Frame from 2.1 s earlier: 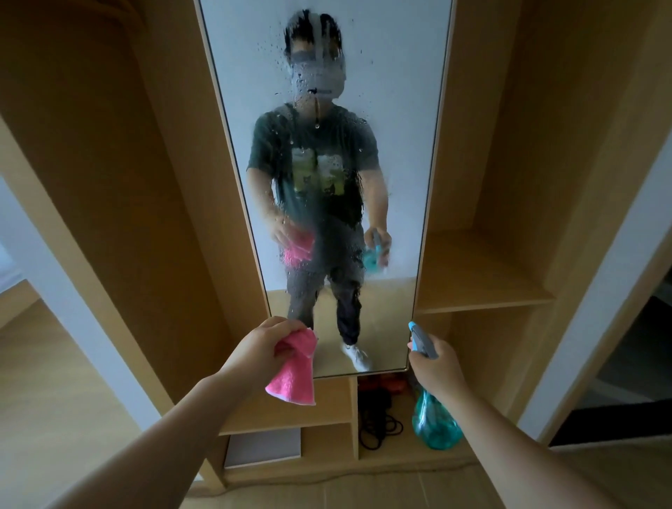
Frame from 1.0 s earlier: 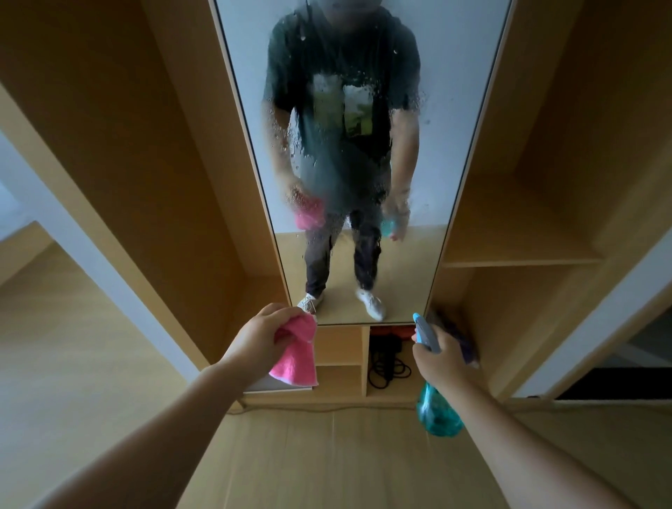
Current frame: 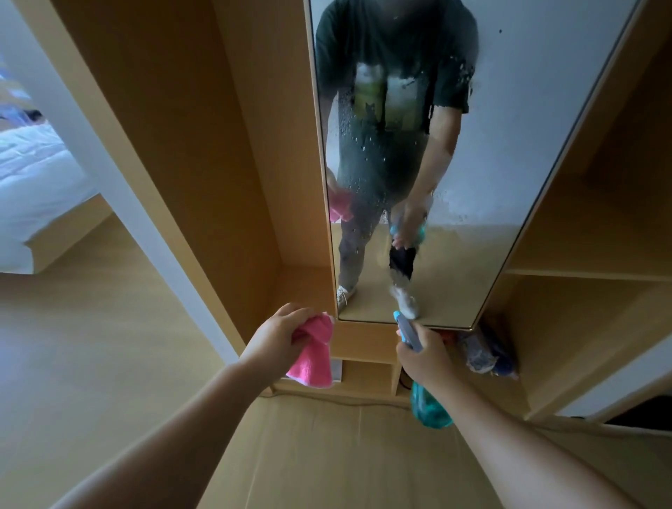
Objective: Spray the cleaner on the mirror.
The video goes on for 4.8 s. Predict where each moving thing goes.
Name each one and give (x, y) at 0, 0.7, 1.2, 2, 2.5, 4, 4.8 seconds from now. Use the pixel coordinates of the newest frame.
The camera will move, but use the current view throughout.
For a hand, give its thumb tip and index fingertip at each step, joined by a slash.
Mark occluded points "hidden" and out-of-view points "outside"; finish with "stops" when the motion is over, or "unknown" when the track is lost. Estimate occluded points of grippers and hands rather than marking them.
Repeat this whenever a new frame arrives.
pink cloth: (314, 352) (309, 364) (361, 368) (432, 365) (615, 380) (625, 266) (615, 264)
teal spray bottle: (425, 381) (400, 391) (452, 406) (524, 382) outside outside (623, 228)
left hand: (306, 333)/(321, 310) (301, 346)/(316, 326) (355, 351)/(372, 335) (426, 348)/(456, 349) (644, 366)/(665, 330) (625, 255)/(640, 217) (607, 252)/(614, 229)
right hand: (403, 343)/(394, 331) (381, 353)/(376, 354) (434, 366)/(427, 348) (512, 346)/(503, 330) outside outside (636, 228)/(638, 223)

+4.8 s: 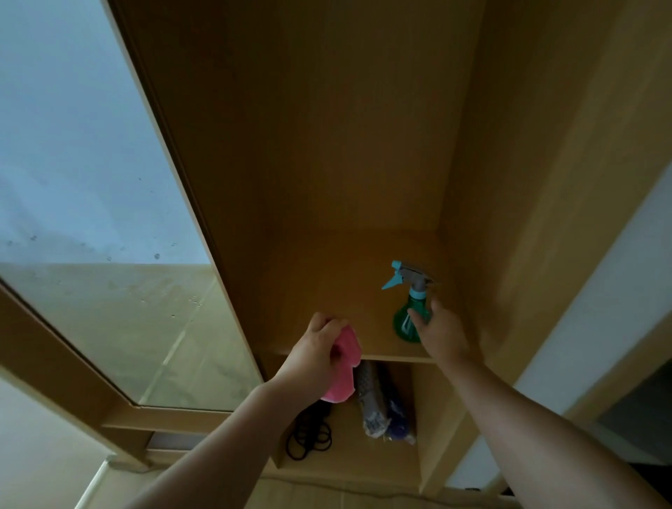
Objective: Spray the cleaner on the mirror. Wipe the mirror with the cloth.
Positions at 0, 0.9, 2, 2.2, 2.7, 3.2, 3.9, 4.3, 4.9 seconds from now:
pink cloth: (343, 364) (328, 353) outside outside outside outside outside outside outside
teal spray bottle: (413, 305) (411, 286) (411, 286) (411, 286) (411, 286) (411, 286) hidden hidden hidden
left hand: (334, 350)/(352, 321) (324, 307)/(330, 299) outside outside outside outside outside outside outside
right hand: (413, 309)/(424, 301) (337, 338)/(318, 311) outside outside outside unknown

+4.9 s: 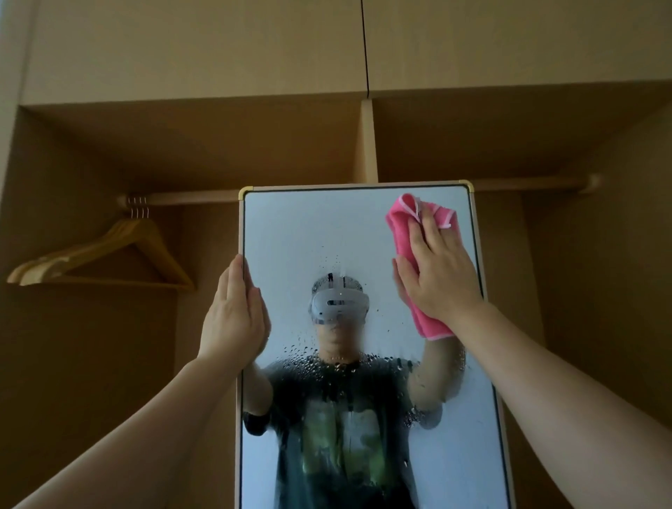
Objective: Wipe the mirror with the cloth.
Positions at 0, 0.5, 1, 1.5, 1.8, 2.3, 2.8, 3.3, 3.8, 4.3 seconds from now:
pink cloth: (422, 264) (437, 279) (437, 277) (439, 242) (437, 240) (437, 291) (441, 321) (427, 256) (419, 247) (405, 317)
left hand: (254, 284)/(240, 254) (255, 302)/(238, 267) (254, 302)/(236, 270) (254, 302)/(236, 269) (254, 302)/(234, 269) (252, 307)/(233, 272) (251, 311)/(238, 282) (245, 317)/(252, 302) (243, 318)/(248, 301) (243, 322)/(247, 300)
right hand: (397, 252)/(410, 215) (416, 266)/(427, 229) (412, 264)/(431, 221) (422, 216)/(430, 183) (418, 218)/(428, 184) (417, 273)/(427, 234) (420, 303)/(429, 263) (409, 237)/(413, 200) (400, 230)/(405, 195) (387, 302)/(392, 262)

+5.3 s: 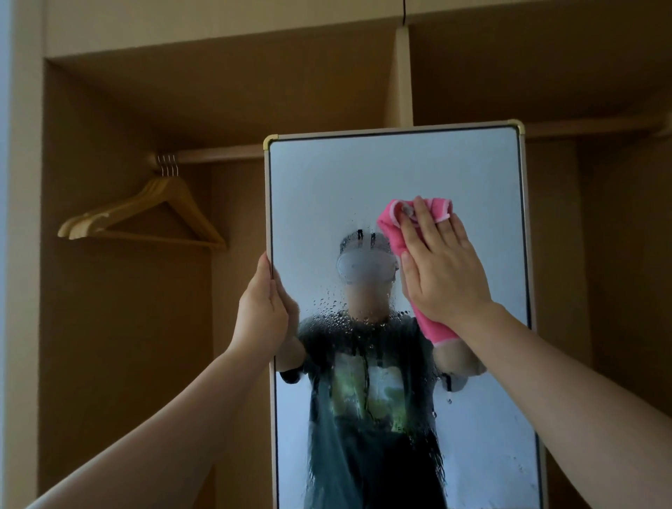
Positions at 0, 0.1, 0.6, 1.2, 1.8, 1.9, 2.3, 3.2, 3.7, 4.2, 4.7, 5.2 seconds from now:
pink cloth: (420, 267) (417, 255) (413, 196) (413, 197) (392, 289) (391, 302) (390, 312) (372, 191) (355, 255) (345, 339) (329, 267) (311, 187)
right hand: (404, 250)/(405, 206) (401, 237)/(401, 196) (394, 175)/(398, 136) (393, 180)/(400, 142) (370, 274)/(377, 231) (369, 284)/(375, 242) (369, 293)/(372, 251) (350, 171)/(355, 133) (332, 242)/(335, 200) (324, 330)/(321, 283) (311, 254)/(304, 213) (290, 176)/(286, 136)

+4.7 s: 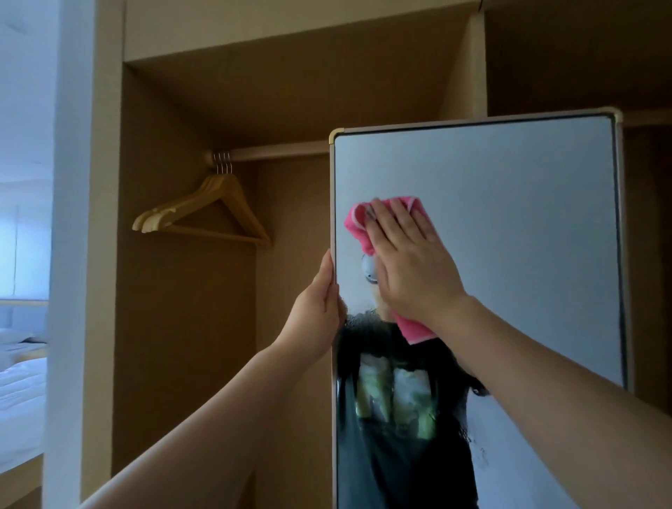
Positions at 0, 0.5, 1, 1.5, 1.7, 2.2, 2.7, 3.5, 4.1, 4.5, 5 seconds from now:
pink cloth: (394, 265) (376, 183) (364, 199) (365, 279) (367, 288) (368, 287) (367, 297) (364, 370) (363, 450) (368, 446) (397, 376)
left hand: (336, 282)/(335, 241) (335, 281)/(332, 241) (332, 282)/(330, 244) (332, 290)/(332, 255) (335, 309)/(350, 287) (323, 390)/(339, 377) (326, 435)/(342, 431) (331, 489)/(347, 431) outside/(343, 430) outside/(351, 430) (331, 503)/(336, 427)
right hand: (376, 252)/(369, 209) (355, 171)/(352, 131) (340, 190)/(338, 150) (344, 268)/(339, 224) (345, 276)/(341, 232) (344, 276)/(340, 232) (346, 286)/(341, 244) (339, 355)/(341, 312) (333, 441)/(342, 395) (346, 439)/(342, 392) (373, 364)/(367, 318)

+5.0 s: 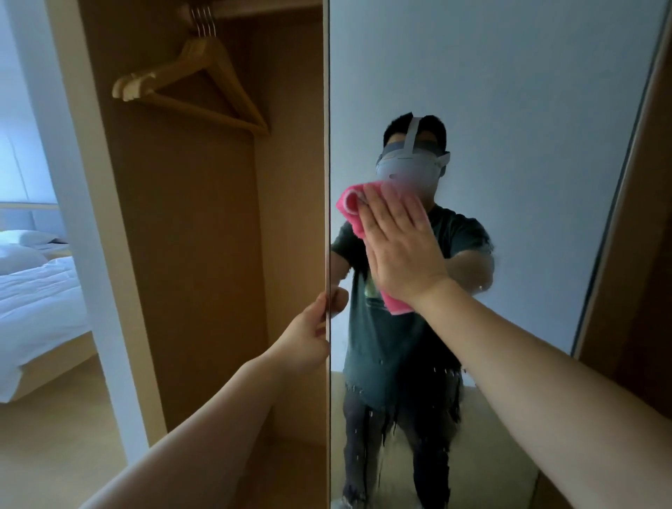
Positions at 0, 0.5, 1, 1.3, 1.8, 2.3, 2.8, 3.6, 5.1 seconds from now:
pink cloth: (386, 245) (400, 233) (405, 313) (405, 325) (437, 287) (479, 232) (482, 293) (500, 318) (543, 334)
left hand: (325, 345)/(331, 293) (320, 345)/(327, 291) (323, 351)/(345, 295) (324, 358)/(352, 310) (323, 355)/(348, 314) (322, 353)/(348, 317) stops
right hand: (365, 234)/(360, 190) (380, 222)/(386, 178) (385, 308)/(385, 270) (387, 323)/(384, 287) (417, 277)/(417, 237) (456, 218)/(470, 174) (462, 281)/(478, 241) (479, 308)/(488, 266) (521, 319)/(549, 282)

